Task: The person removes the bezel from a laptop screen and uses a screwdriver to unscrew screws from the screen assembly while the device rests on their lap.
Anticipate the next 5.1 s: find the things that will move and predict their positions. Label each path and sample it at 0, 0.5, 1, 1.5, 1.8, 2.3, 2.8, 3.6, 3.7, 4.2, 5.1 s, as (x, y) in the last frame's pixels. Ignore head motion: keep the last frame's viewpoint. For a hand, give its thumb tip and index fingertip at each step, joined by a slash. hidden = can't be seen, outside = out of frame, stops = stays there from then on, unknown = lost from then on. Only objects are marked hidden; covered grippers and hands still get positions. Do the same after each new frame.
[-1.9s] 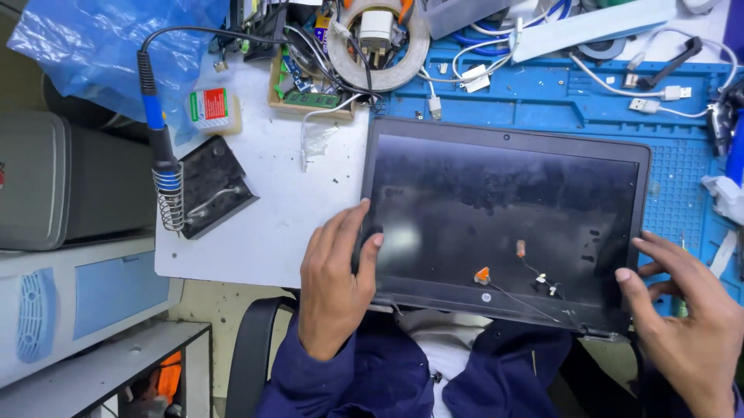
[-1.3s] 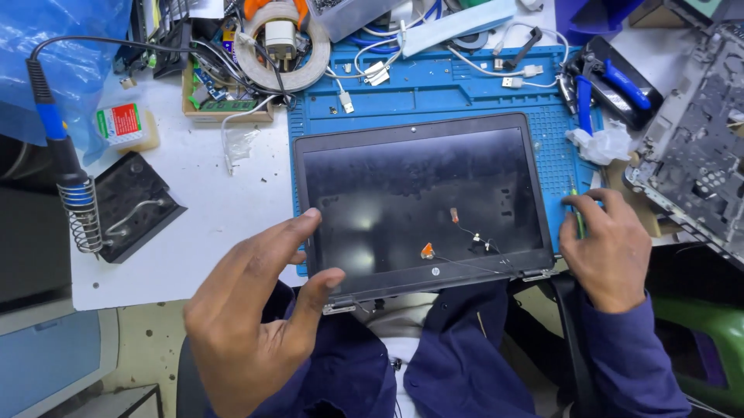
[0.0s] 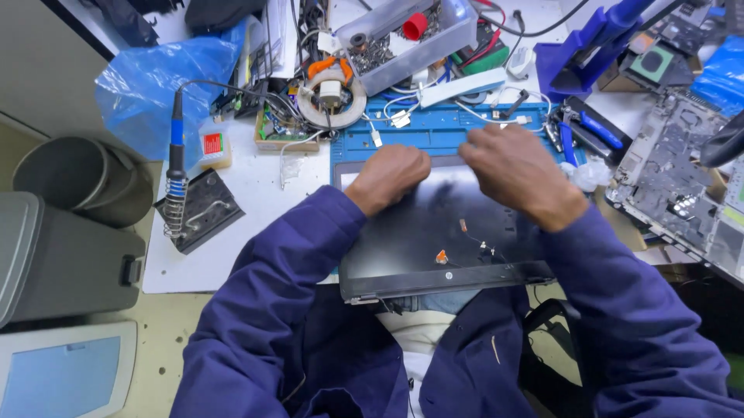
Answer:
left hand: (404, 177)/(412, 169) (410, 171)/(418, 174) (411, 174)/(425, 157) (421, 162)/(416, 161) (423, 158)/(419, 165) (400, 168)/(399, 156) (397, 166)/(402, 160) (374, 166)/(373, 162) (371, 166)/(372, 164) (374, 163)/(374, 162) (347, 177)/(363, 157)
right hand: (480, 159)/(471, 157) (458, 165)/(449, 159) (460, 168)/(452, 163) (458, 169)/(450, 166) (455, 170)/(450, 166) (450, 177)/(434, 149) (450, 169)/(434, 149) (488, 160)/(486, 158) (492, 159)/(484, 155) (489, 162)/(480, 151) (530, 175)/(547, 128)

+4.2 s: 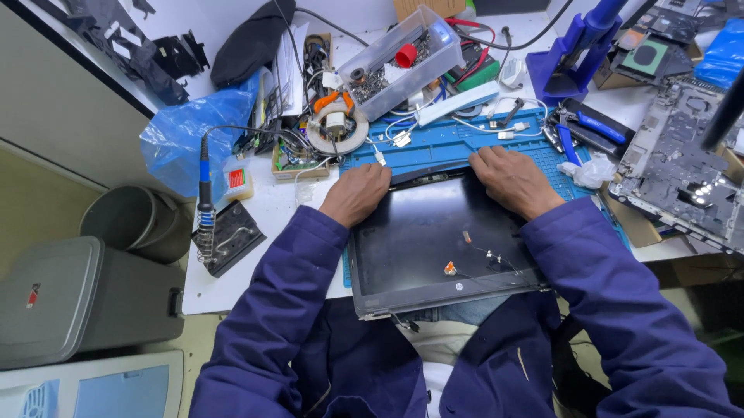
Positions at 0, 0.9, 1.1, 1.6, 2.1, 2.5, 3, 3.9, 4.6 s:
left hand: (377, 182)/(377, 181) (352, 197)/(364, 177) (348, 199)/(368, 167) (359, 220)/(337, 182) (349, 219)/(336, 184) (350, 224)/(341, 186) (350, 223)/(345, 185) (343, 199)/(348, 200) (346, 226)/(341, 208)
right hand: (488, 170)/(479, 161) (524, 178)/(532, 132) (534, 226)/(547, 201) (548, 239)/(547, 205) (547, 240)/(540, 204) (546, 242)/(539, 208) (445, 292)/(443, 265) (372, 284)/(359, 256) (374, 284)/(358, 257)

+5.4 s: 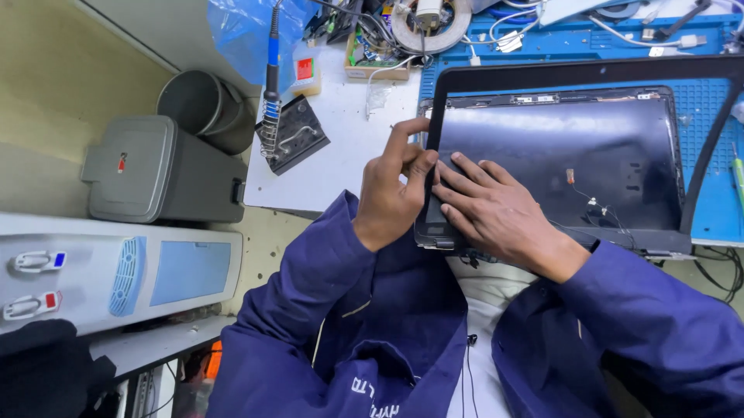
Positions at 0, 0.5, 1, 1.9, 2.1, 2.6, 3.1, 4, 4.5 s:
laptop screen assembly: (553, 172) (527, 163) stops
black HP screen bezel: (572, 159) (534, 163) (539, 153) (590, 208) (545, 145) (545, 147) (557, 142) (545, 132) (550, 119)
left hand: (430, 152)/(432, 125) (425, 150)/(419, 125) (425, 154)/(420, 121) (423, 183)/(419, 163) (424, 152)/(422, 118) (435, 234)/(429, 145) (430, 211)/(438, 169) (439, 220)/(430, 161) (438, 160)/(439, 119)
right hand: (444, 208)/(427, 185) (616, 174)/(603, 163) (687, 196)/(711, 165) (688, 224)/(743, 224) (670, 218)/(707, 176) (666, 232)/(706, 192) (669, 226)/(722, 170) (673, 223)/(735, 160) (646, 220)/(638, 215)

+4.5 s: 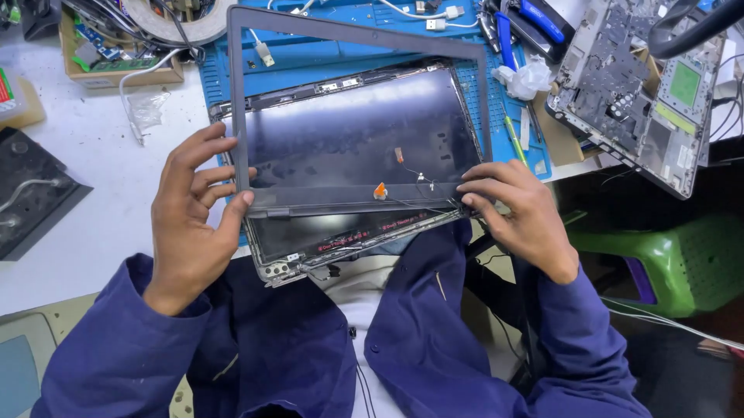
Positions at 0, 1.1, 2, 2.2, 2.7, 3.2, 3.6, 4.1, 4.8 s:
laptop screen assembly: (355, 165) (355, 165) (344, 167) (344, 161) (355, 163) (355, 162) (356, 167) (342, 156) (343, 154)
black HP screen bezel: (360, 118) (380, 101) (450, 55) (479, 47) (517, 31) (601, 29) (601, 70) (578, 71) (578, 71)
thin antenna wires with orange-taped ends: (410, 182) (410, 182) (410, 182) (410, 182) (410, 182) (410, 182) (410, 182) (410, 182) (417, 273)
left hand: (252, 192)/(232, 145) (244, 204)/(242, 194) (378, 291)/(402, 233) (363, 286)/(383, 237) (356, 284)/(372, 234) (337, 288)/(348, 250) (289, 278)/(295, 277) (217, 269)/(244, 262) (361, 259)/(378, 209)
right hand: (466, 196)/(459, 192) (500, 176)/(508, 160) (625, 248)/(648, 209) (606, 241)/(641, 213) (597, 180)/(623, 155) (676, 142)/(687, 119) (687, 136)/(687, 124) (526, 204)/(534, 189) (425, 265)/(411, 240)

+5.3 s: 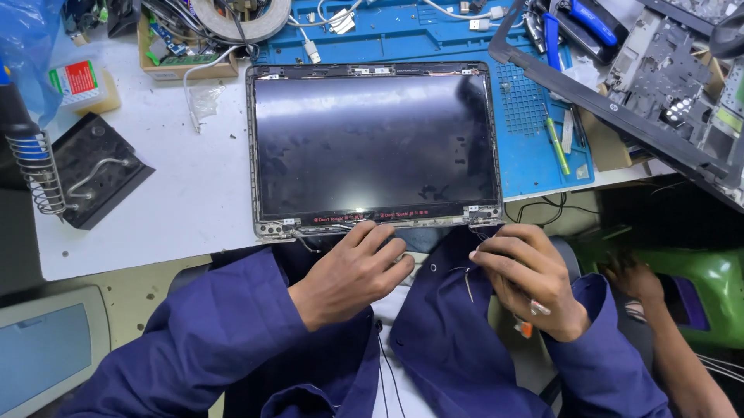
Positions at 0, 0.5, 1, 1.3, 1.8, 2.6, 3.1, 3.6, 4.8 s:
thin antenna wires with orange-taped ends: (511, 284) (478, 284) (436, 270) (436, 243) (420, 185) (405, 199) (392, 198) (376, 192) (384, 194)
left hand: (394, 259)/(402, 260) (400, 231)/(406, 222) (413, 224)/(412, 224) (428, 220)/(425, 220) (434, 222)/(427, 218) (357, 219)/(347, 227) (340, 223)/(334, 221) (325, 221)/(331, 234) (336, 223)/(328, 236)
right hand: (484, 256)/(471, 258) (473, 264)/(455, 268) (458, 273)/(435, 276) (466, 273)/(441, 257) (475, 230)/(466, 217) (425, 278)/(423, 262) (408, 268)/(402, 252) (429, 256)/(426, 257) (440, 247)/(433, 236)

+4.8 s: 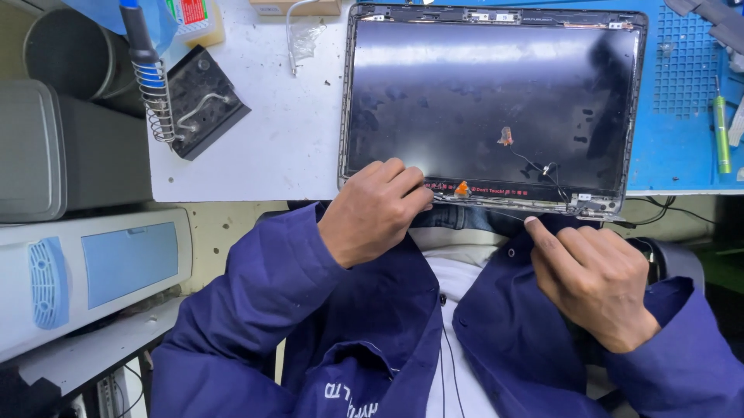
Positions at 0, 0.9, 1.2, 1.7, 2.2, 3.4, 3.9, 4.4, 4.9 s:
left hand: (424, 189)/(413, 203) (450, 193)/(443, 201) (450, 189)/(439, 209) (446, 182)/(443, 198) (443, 187)/(443, 199) (428, 202)/(453, 197) (425, 181)/(450, 188) (435, 188)/(448, 196) (429, 181)/(453, 193)
right hand: (538, 235)/(531, 222) (514, 277)/(511, 273) (514, 275)/(512, 270) (520, 271)/(507, 258) (523, 268)/(506, 252) (530, 261)/(506, 236) (539, 234)/(525, 211) (550, 220)/(537, 205) (552, 223)/(536, 208)

